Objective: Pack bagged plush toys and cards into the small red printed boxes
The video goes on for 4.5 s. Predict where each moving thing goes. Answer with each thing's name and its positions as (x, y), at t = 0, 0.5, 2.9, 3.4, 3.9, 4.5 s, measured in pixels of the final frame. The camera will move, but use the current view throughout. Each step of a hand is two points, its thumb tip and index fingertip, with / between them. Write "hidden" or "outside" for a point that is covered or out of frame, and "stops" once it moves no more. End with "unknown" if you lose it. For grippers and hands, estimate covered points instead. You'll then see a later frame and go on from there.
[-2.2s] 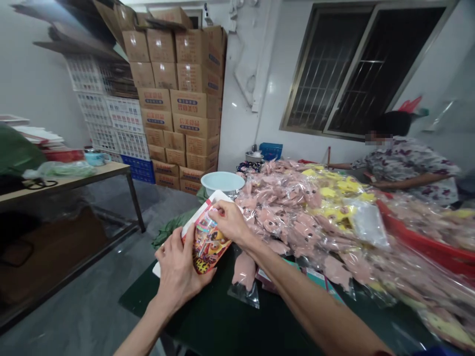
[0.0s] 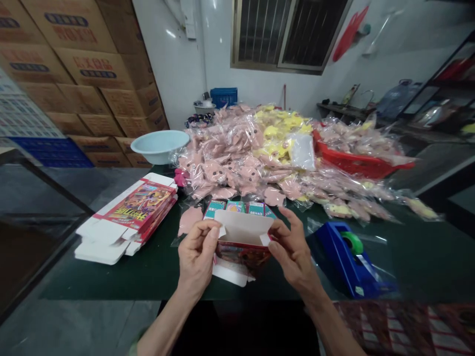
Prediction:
small red printed box: (242, 250) (243, 251) hidden hidden (232, 256) (238, 268)
strip of clear tape: hidden hidden (382, 265) (360, 251) (352, 255) (248, 273)
left hand: (215, 231)/(220, 230) (215, 245)/(231, 241) unknown
right hand: (272, 241)/(274, 218) (274, 244)/(263, 238) (384, 267)/(393, 279) (370, 253)/(366, 262) (360, 246)/(359, 248) (249, 275)/(246, 296)

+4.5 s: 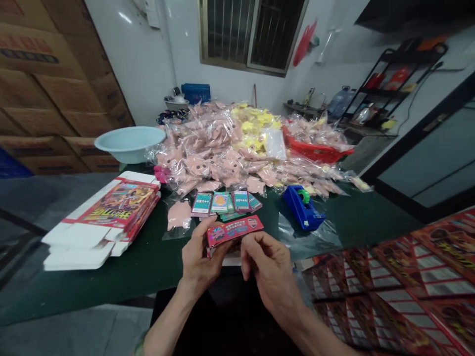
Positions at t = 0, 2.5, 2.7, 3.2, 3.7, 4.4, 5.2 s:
small red printed box: (234, 237) (214, 233) (216, 242) (226, 251) (213, 246) (146, 266) (141, 274)
bagged pink plush toy: hidden (266, 137) (241, 182) hidden hidden hidden hidden
left hand: (229, 239)/(214, 218) (220, 241)/(221, 237) (220, 248)/(224, 239) (234, 262)/(233, 248) (217, 262)/(218, 246) (158, 265)/(144, 256) (148, 272)/(133, 262)
right hand: (244, 238)/(244, 256) (271, 136)/(267, 134) (252, 175)/(241, 174) (221, 211)/(241, 221) (200, 267)/(195, 244) (220, 212)/(219, 207) (226, 208)/(226, 212)

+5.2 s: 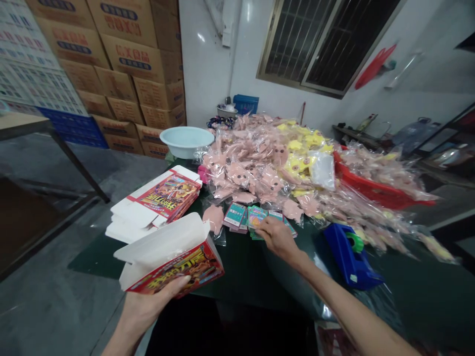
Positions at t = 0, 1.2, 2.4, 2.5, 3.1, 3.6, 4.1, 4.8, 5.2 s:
small red printed box: (177, 269) (189, 262) (237, 256) (238, 248) (243, 255) (246, 255) (243, 255) (244, 253) (247, 251)
printed game card: (258, 222) (253, 196) (243, 243) (243, 236) (243, 246) hidden hidden hidden hidden
left hand: (184, 270)/(172, 253) (195, 271)/(189, 256) (229, 266)/(206, 239) (228, 261)/(218, 242) (223, 240)/(224, 229) (229, 251)/(228, 242) (226, 248)/(231, 246) (242, 257)/(242, 251) (245, 256)/(244, 249)
right hand: (261, 226)/(259, 230) (257, 197)/(248, 190) (269, 247)/(283, 224) (259, 246)/(271, 227) (267, 250)/(271, 228) (266, 259)/(266, 248) (268, 260)/(260, 250) (352, 260)/(349, 252) (373, 264)/(382, 274)

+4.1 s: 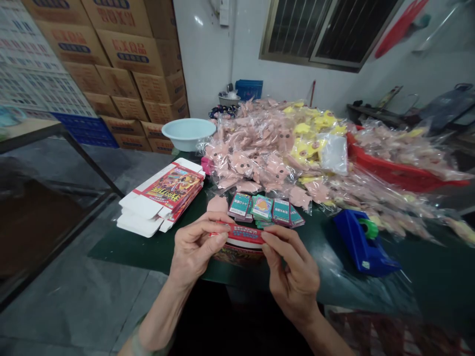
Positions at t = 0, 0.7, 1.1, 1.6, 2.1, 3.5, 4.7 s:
small red printed box: (242, 242) (229, 240) (233, 237) (232, 237) (231, 238) (250, 235) (252, 278)
strip of clear tape: hidden hidden (383, 245) (396, 252) (378, 270) (259, 242) hidden
left hand: (224, 236)/(228, 233) (242, 244)/(241, 238) (246, 244)/(244, 237) (247, 243)/(243, 237) (248, 242)/(241, 236) (248, 247)/(258, 237) (253, 260)/(251, 235)
right hand: (269, 247)/(259, 238) (362, 246)/(358, 238) (386, 250)/(396, 259) (398, 250)/(404, 261) (392, 262)/(388, 264) (261, 242)/(279, 230) (310, 317)/(301, 295)

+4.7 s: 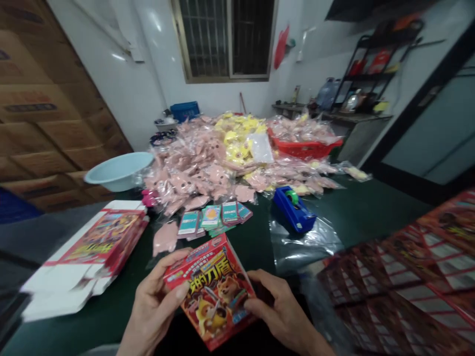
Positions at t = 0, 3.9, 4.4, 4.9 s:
small red printed box: (214, 292) (356, 207) (356, 207) hidden
bundle of large flat display cartons: hidden (335, 279) (358, 294) outside
left hand: (181, 278)/(182, 254) (255, 270)/(250, 256) (278, 302)/(274, 270) outside/(297, 270)
right hand: (246, 301)/(240, 285) (349, 285)/(363, 287) unknown

